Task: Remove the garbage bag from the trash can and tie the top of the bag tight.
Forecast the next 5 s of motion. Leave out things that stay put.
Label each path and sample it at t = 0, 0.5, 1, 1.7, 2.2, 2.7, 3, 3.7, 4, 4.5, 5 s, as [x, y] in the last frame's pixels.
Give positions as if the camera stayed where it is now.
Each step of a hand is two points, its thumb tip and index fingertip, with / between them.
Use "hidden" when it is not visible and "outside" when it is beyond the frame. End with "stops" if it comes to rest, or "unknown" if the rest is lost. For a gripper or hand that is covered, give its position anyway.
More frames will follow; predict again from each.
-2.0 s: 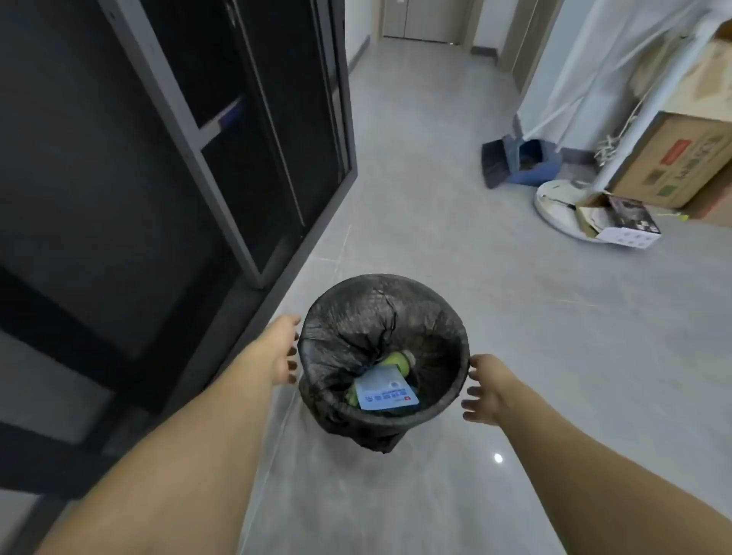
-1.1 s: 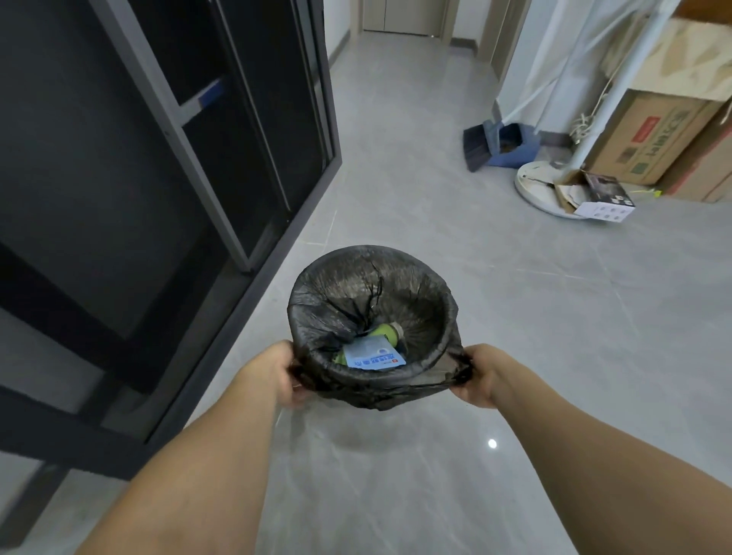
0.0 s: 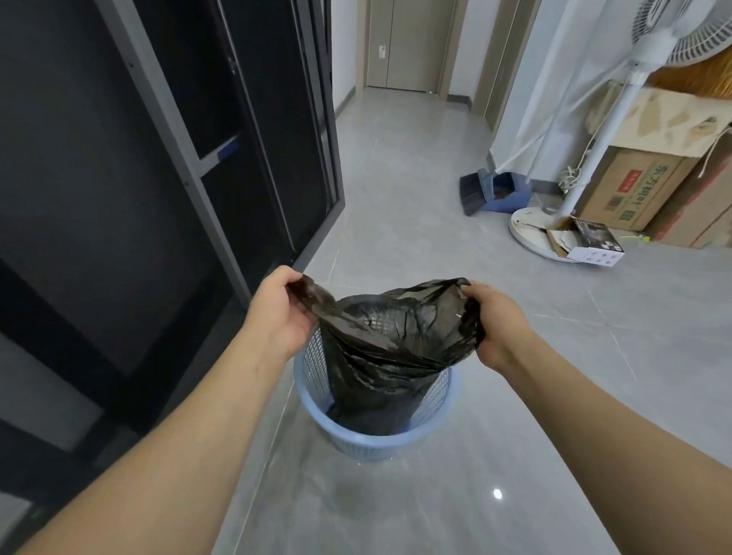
black garbage bag: [385, 355] [378, 333] [466, 230] [688, 521] outside [635, 543] outside outside outside [599, 540] outside
left hand: [308, 282]/[307, 286] [301, 230]/[306, 220] outside [649, 519]/[545, 422] [542, 455]/[537, 457] [464, 434]/[448, 391] [611, 479]/[612, 463] [479, 474]/[468, 447] [477, 504]/[469, 505] [486, 544]/[470, 512] [599, 516]/[593, 528]
right hand: [458, 292]/[452, 286] [469, 236]/[460, 237] [675, 76]/[651, 56] outside outside outside/[729, 477] outside/[722, 483] outside outside [653, 406]/[654, 415] [573, 473]/[561, 481]

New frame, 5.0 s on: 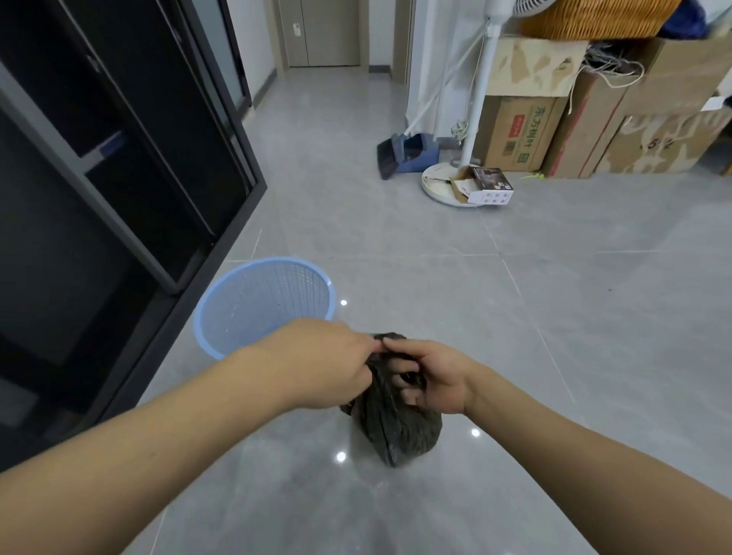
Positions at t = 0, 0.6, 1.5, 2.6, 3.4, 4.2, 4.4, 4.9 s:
black garbage bag: [395, 412] [349, 421] [385, 406] [407, 415] [403, 416] [407, 398] [416, 394] [413, 402]
left hand: [363, 355]/[353, 360] [369, 323]/[367, 332] [352, 327]/[365, 329] [395, 379]/[385, 385] [384, 360]/[388, 356] [392, 361]/[390, 364] [394, 359]/[394, 361] [392, 365]/[384, 369]
right hand: [382, 344]/[370, 350] [349, 378]/[351, 387] [399, 350]/[403, 347] [424, 366]/[437, 367] [413, 374]/[421, 382] [423, 343]/[442, 351] [429, 348]/[436, 349] [421, 348]/[419, 356]

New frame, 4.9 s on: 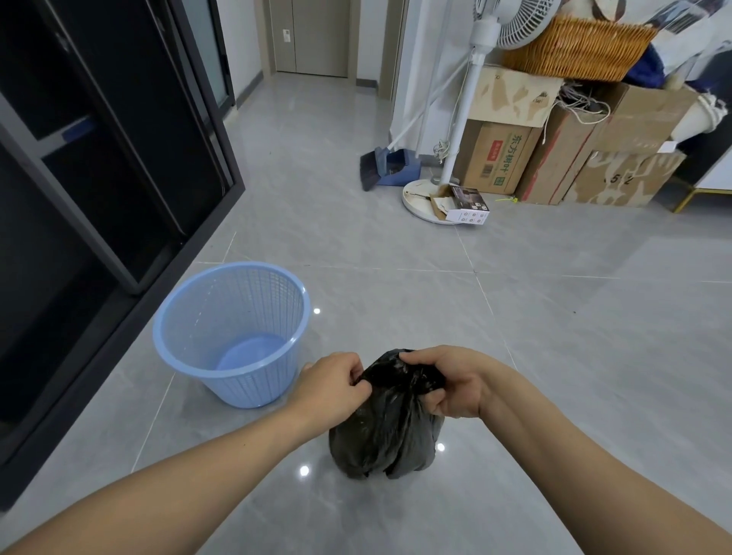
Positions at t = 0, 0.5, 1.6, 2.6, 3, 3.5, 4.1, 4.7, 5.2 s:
black garbage bag: [385, 421] [384, 417] [379, 415] [376, 424] [397, 433] [388, 453] [378, 438] [363, 441] [379, 412]
left hand: [365, 381]/[357, 385] [364, 387]/[365, 379] [365, 348]/[360, 353] [353, 355]/[335, 372] [366, 429]/[345, 437] [346, 436]/[344, 399] [356, 391]/[331, 416] [336, 407]/[312, 425] [337, 384]/[323, 392]
right hand: [396, 365]/[394, 373] [400, 361]/[397, 370] [409, 371]/[387, 369] [397, 338]/[409, 367] [435, 350]/[443, 356] [414, 387]/[425, 398] [404, 390]/[412, 394] [400, 404]/[435, 412] [419, 367]/[416, 371]

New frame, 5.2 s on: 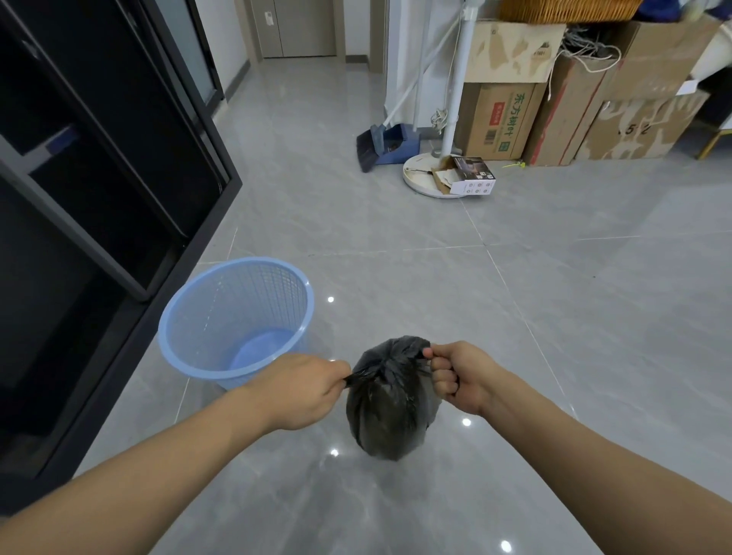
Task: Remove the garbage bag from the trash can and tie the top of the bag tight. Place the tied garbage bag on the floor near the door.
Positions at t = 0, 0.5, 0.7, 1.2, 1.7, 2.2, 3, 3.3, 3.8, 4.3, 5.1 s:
black garbage bag: [392, 400] [394, 416] [394, 415] [396, 410] [391, 409] [464, 235] hidden hidden hidden hidden outside
left hand: [346, 375]/[332, 385] [348, 381]/[333, 389] [354, 368]/[331, 381] [369, 370]/[364, 379] [369, 361]/[364, 369] [430, 169]/[425, 175] unknown
right hand: [431, 350]/[427, 355] [440, 354]/[437, 358] [433, 357]/[435, 367] [428, 346]/[432, 361] [413, 357]/[408, 360] [507, 169]/[504, 180] unknown

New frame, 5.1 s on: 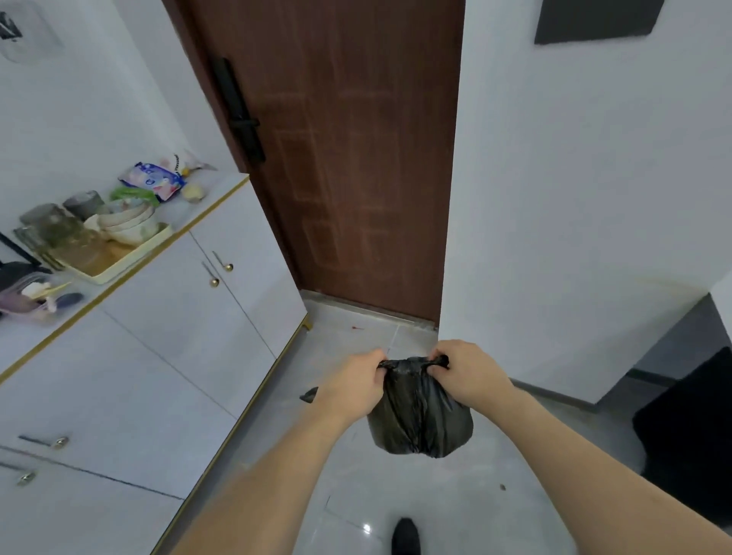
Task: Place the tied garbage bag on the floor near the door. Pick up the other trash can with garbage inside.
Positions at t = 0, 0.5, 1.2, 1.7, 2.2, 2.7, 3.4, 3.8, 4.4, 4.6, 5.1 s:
black garbage bag: [419, 410] [433, 347] [447, 379] [452, 381] [445, 375] stops
left hand: [382, 363]/[381, 369] [422, 307]/[421, 311] [439, 357]/[440, 358] [450, 363]/[450, 354] [469, 300]/[465, 284] [491, 278]/[487, 257] [683, 334]/[684, 303] outside outside outside outside
right hand: [430, 364]/[431, 365] [455, 311]/[453, 313] [463, 361]/[460, 361] [471, 362]/[471, 354] [516, 307]/[519, 293] [570, 303]/[575, 284] outside outside outside outside outside

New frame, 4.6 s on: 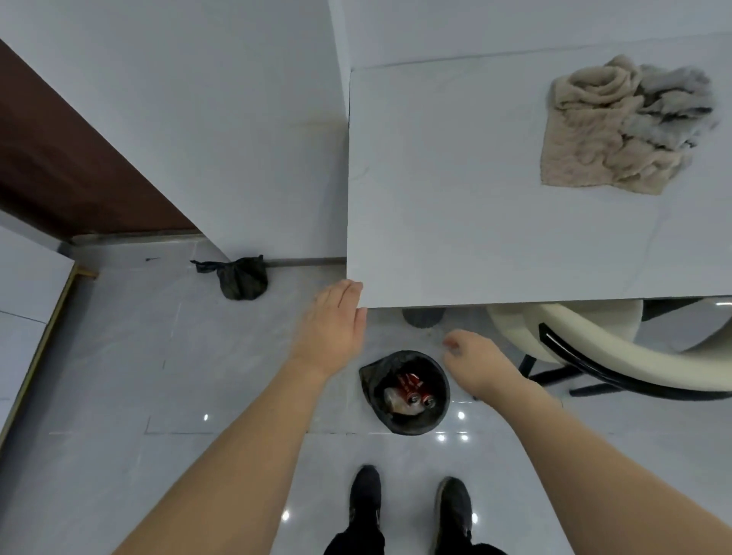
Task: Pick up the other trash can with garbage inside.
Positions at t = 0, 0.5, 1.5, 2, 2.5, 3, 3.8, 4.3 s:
black garbage bag with cans: [407, 392] [407, 392] [406, 380] [400, 386] [393, 395] [391, 396] [392, 380] [399, 381]
left hand: [360, 307]/[356, 285] [368, 367]/[365, 363] [365, 388]/[371, 386] [371, 381]/[380, 378] [381, 384]/[392, 388] [349, 414]/[350, 415] [405, 419]/[386, 378] [363, 395]/[360, 380]
right hand: [448, 352]/[443, 339] [453, 360]/[450, 363] [436, 387]/[435, 387] [436, 375]/[431, 379] [403, 376]/[400, 369] [440, 368]/[436, 371] [431, 359]/[431, 358] [428, 372]/[430, 347]

